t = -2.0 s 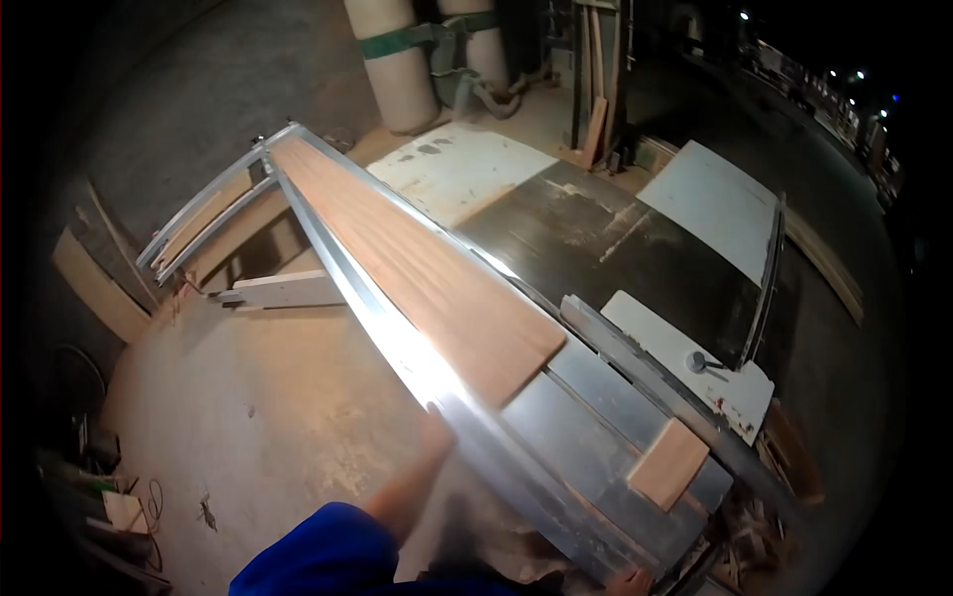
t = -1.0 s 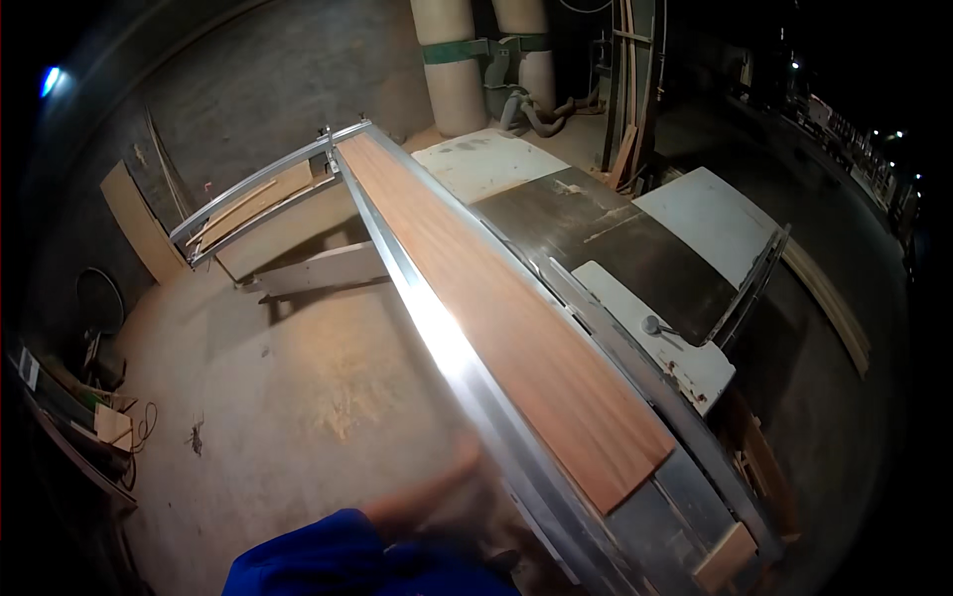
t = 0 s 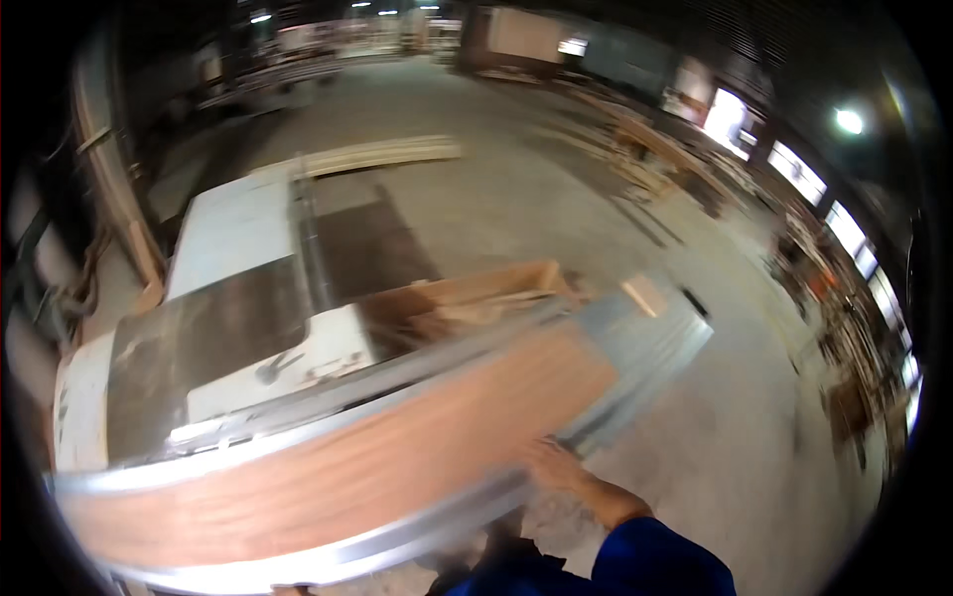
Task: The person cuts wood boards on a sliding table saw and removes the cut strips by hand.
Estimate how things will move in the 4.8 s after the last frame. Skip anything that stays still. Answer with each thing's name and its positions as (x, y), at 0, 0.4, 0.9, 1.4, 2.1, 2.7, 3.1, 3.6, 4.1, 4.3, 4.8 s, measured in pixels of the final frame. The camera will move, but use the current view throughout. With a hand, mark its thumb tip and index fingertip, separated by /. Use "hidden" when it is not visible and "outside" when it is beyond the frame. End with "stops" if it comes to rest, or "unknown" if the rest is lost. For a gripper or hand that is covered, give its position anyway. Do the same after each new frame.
long wide wooden board: (380, 462) (239, 487) (228, 517) (263, 528) (195, 519) stops
aluminium sliding saw carriage: (387, 536) (263, 540) (247, 563) (275, 587) outside outside stops
white rip fence with metal guide: (283, 375) (283, 375) (283, 375) (283, 375) (283, 375) (283, 375) (167, 399) (163, 393) (156, 389) (152, 388) (139, 378)
left hand: (264, 558)/(271, 547) (281, 592)/(287, 593) outside outside outside (101, 527)/(92, 511) (107, 354)/(107, 335) stops
right hand: (528, 470)/(515, 459) (519, 448)/(519, 439) (373, 531)/(358, 511) (377, 542)/(356, 514) (240, 322)/(265, 336) (247, 311)/(264, 334) (170, 379)/(181, 381) (199, 471)/(200, 465) (218, 505)/(223, 501) (218, 485)/(226, 484) (208, 474)/(216, 465)

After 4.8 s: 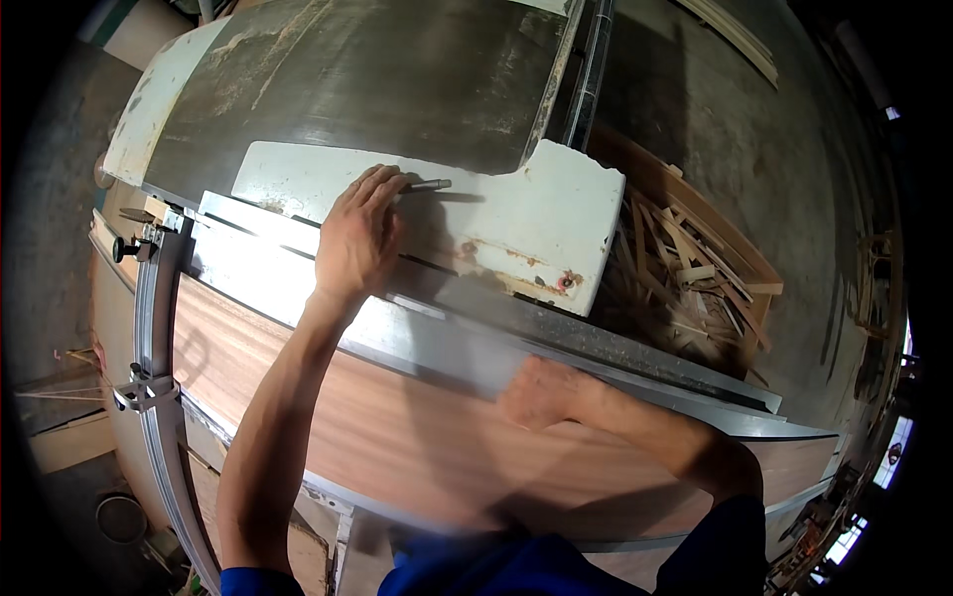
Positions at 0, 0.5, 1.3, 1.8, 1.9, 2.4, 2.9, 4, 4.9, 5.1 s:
long wide wooden board: (491, 465) (491, 465) (491, 465) (491, 465) (491, 465) (491, 465) (438, 440) (452, 434) (499, 395) (520, 395)
aluminium sliding saw carriage: (402, 519) (402, 519) (402, 519) (402, 519) (402, 519) (402, 519) (375, 485) (409, 480) stops
white rip fence with metal guide: (417, 222) (417, 220) (409, 223) (352, 222) stops
left hand: (389, 210)/(402, 176) (387, 208)/(402, 175) (379, 215)/(388, 175) (419, 218)/(415, 175) (419, 216)/(415, 173) (412, 212)/(411, 167) (262, 455)/(240, 449) (285, 425)/(259, 428) (290, 394)/(261, 392) (299, 387)/(267, 388)
right hand: (517, 409)/(533, 404) (520, 413)/(538, 407) (635, 210)/(631, 209) (630, 198)/(618, 187) (628, 193)/(616, 184) (627, 177)/(616, 172) (677, 435)/(703, 407) (637, 535)/(658, 510) (638, 525)/(659, 499) (639, 520)/(658, 494)

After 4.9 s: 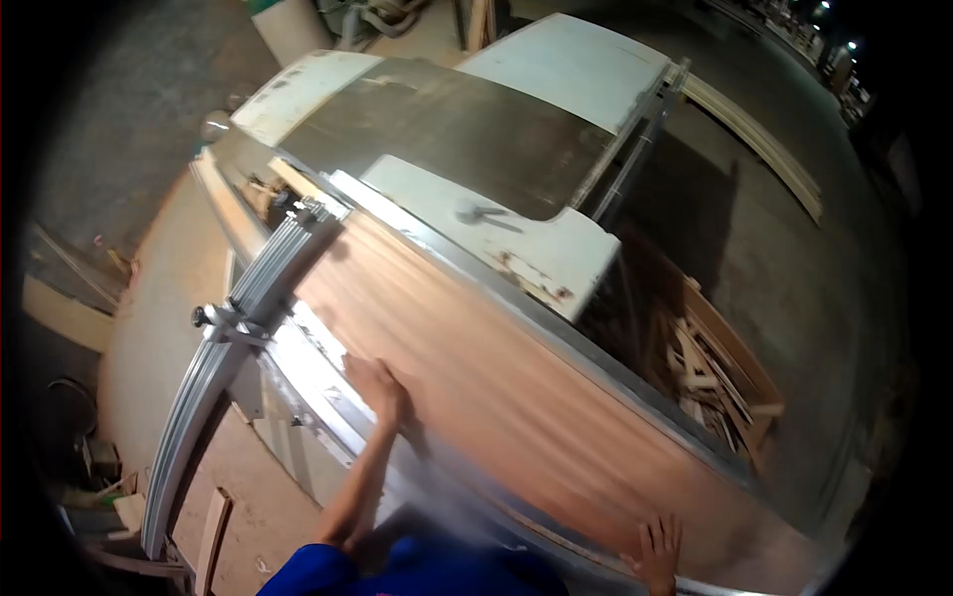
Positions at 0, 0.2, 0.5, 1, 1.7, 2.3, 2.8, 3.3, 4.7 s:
long wide wooden board: (529, 417) (543, 425) (542, 423) (523, 397) (516, 389) (540, 425) (524, 399) (547, 418) (566, 437)
aluminium sliding saw carriage: (417, 484) (417, 484) (417, 484) (417, 484) (434, 449) (456, 481) (449, 468) (472, 474) (489, 502)
left hand: (374, 362)/(347, 356) (383, 361)/(353, 356) (383, 363)/(361, 358) (377, 363)/(361, 360) (384, 363)/(371, 366) (534, 467)/(512, 453) (515, 459)/(492, 444) (602, 495)/(580, 494) (576, 490)/(558, 488)
right hand: (624, 550)/(646, 525) (625, 553)/(645, 529) (625, 555)/(644, 527) (619, 545)/(635, 514) (612, 534)/(624, 503) (589, 516)/(597, 492) (659, 546)/(670, 528) (641, 529)/(649, 515) (639, 542)/(647, 525)

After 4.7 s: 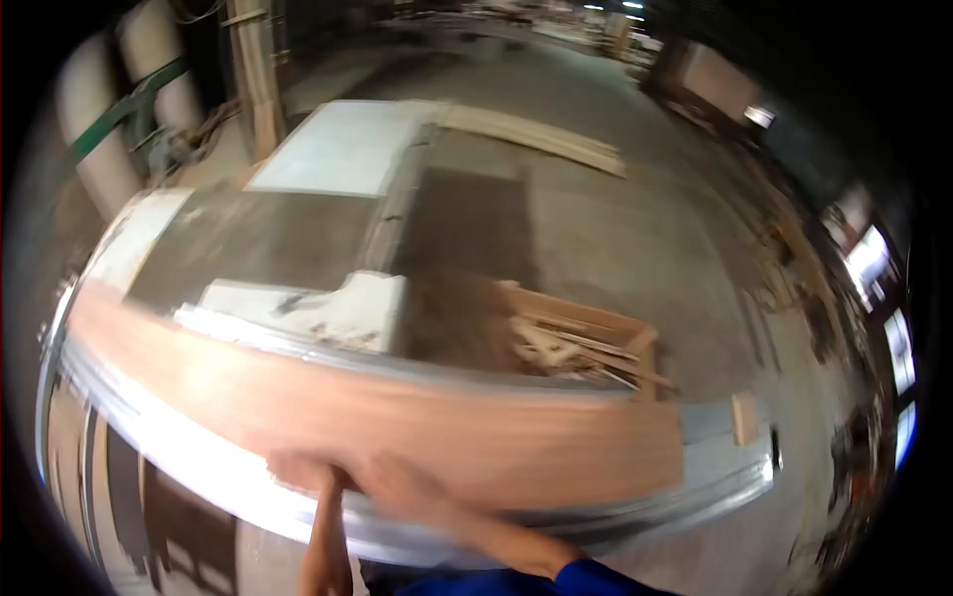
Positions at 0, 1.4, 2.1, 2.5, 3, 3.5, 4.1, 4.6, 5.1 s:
long wide wooden board: (298, 405) (265, 394) (193, 370) (164, 364) (157, 351) (141, 336) (123, 326) (90, 313) (73, 302)
aluminium sliding saw carriage: (238, 477) (217, 461) (157, 431) (140, 419) (128, 402) (111, 381) (96, 365) (132, 361) (132, 361)
left hand: (301, 446)/(280, 445) (276, 439)/(253, 435) (211, 406)/(194, 404) (206, 465)/(204, 481) (160, 432)/(169, 444) (126, 409)/(137, 419) (118, 391)/(124, 402) (119, 407)/(126, 414) (75, 328)/(74, 320)
right hand: (391, 494)/(384, 468) (408, 499)/(393, 470) (365, 474)/(351, 457) (301, 450)/(291, 434) (232, 427)/(222, 409) (186, 407)/(179, 388) (161, 385)/(157, 368) (111, 408)/(106, 393) (96, 321)/(97, 308)

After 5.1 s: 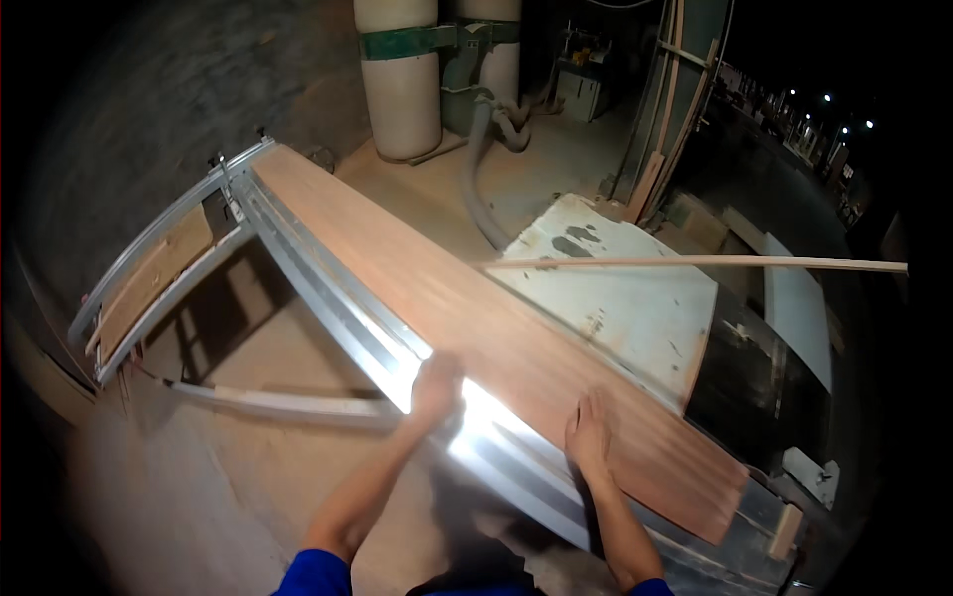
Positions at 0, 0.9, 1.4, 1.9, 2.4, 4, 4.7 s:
long wide wooden board: (469, 328) (361, 265) (303, 216) (303, 216) (431, 334) (598, 439) (670, 511)
aluminium sliding saw carriage: (410, 380) (410, 380) (334, 309) (340, 304) (384, 410) (512, 450) (595, 514)
long thin wood strip: (692, 261) (584, 287) (496, 248) (333, 249) hidden (615, 398) (615, 398)
left hand: (456, 377)/(452, 357) (407, 295)/(403, 274) (307, 289)/(304, 309) (317, 287)/(316, 308) (345, 268)/(348, 281) (390, 523)/(391, 526) outside
right hand: (574, 415)/(583, 393) (512, 299)/(516, 270) (533, 293)/(548, 288) (399, 316)/(412, 312) (477, 451)/(506, 455) (701, 557)/(712, 553) outside/(642, 587)

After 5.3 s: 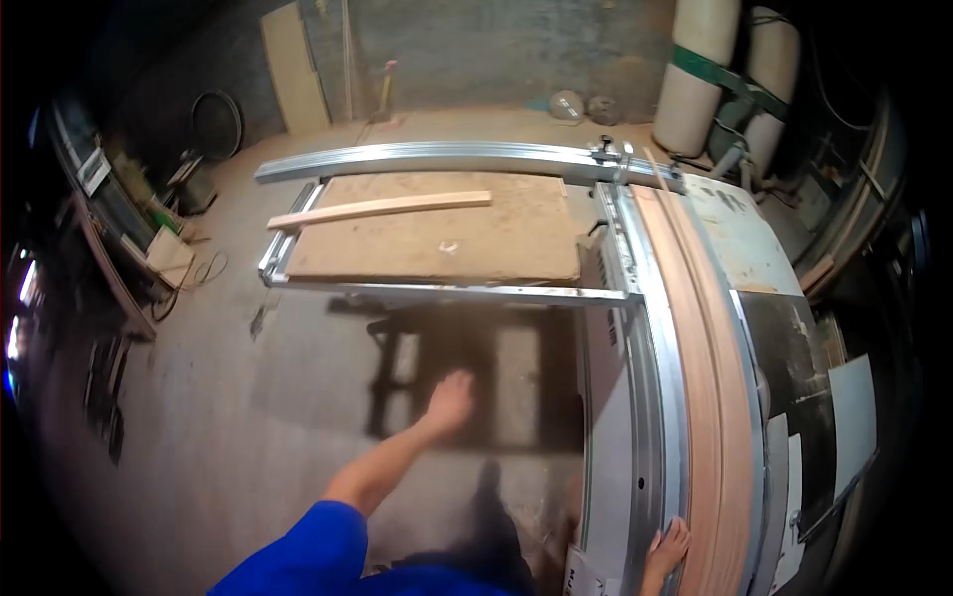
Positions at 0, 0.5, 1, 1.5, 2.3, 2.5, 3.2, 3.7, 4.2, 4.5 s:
aluminium sliding saw carriage: (663, 395) (685, 509) (680, 592) outside hidden hidden hidden hidden hidden hidden
long thin wood strip: (712, 328) (712, 328) (712, 328) (732, 570) hidden hidden hidden hidden hidden hidden
grooved wooden batten: (377, 206) (377, 206) (377, 206) (377, 206) (377, 206) (307, 519) outside outside outside outside
left hand: (468, 397)/(469, 379) (436, 411)/(441, 371) (408, 498)/(426, 465) (404, 573)/(417, 553) outside/(399, 587) (320, 533)/(316, 508) outside outside outside outside
right hand: (659, 535)/(677, 518) outside outside unknown

